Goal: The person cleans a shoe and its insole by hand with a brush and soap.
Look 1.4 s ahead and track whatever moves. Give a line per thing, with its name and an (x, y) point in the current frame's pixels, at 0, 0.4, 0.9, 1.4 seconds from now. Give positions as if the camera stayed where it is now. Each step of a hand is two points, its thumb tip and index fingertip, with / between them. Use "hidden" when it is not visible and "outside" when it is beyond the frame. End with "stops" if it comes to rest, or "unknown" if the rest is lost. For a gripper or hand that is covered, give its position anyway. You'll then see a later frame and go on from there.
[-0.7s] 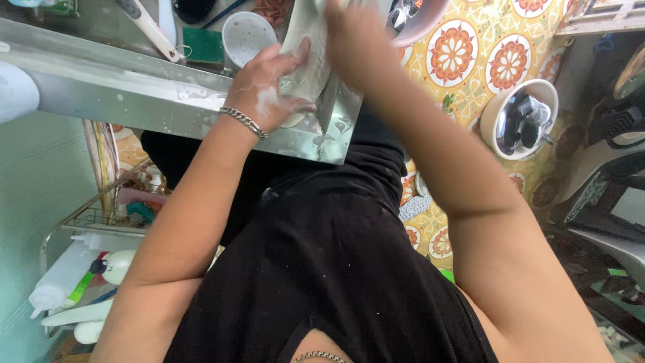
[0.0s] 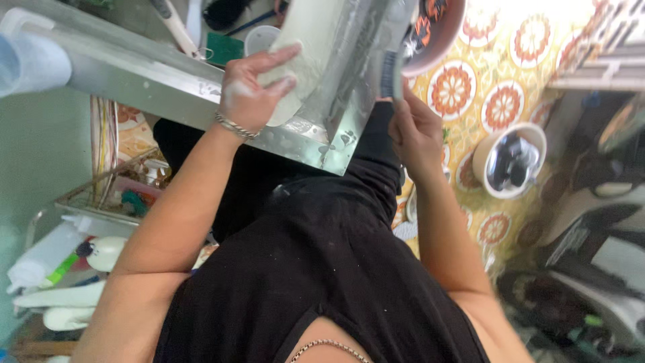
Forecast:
white shoe insole: (305, 55) (209, 83) (221, 92) (251, 73)
white scrub brush: (389, 73) (278, 32) (274, 44) (270, 75)
left hand: (296, 88)/(298, 49) (231, 125)/(191, 66) (234, 142)/(203, 96) (264, 94)/(250, 53)
right hand: (392, 106)/(390, 81) (305, 60)/(298, 41) (290, 51)/(289, 43) (292, 99)/(278, 71)

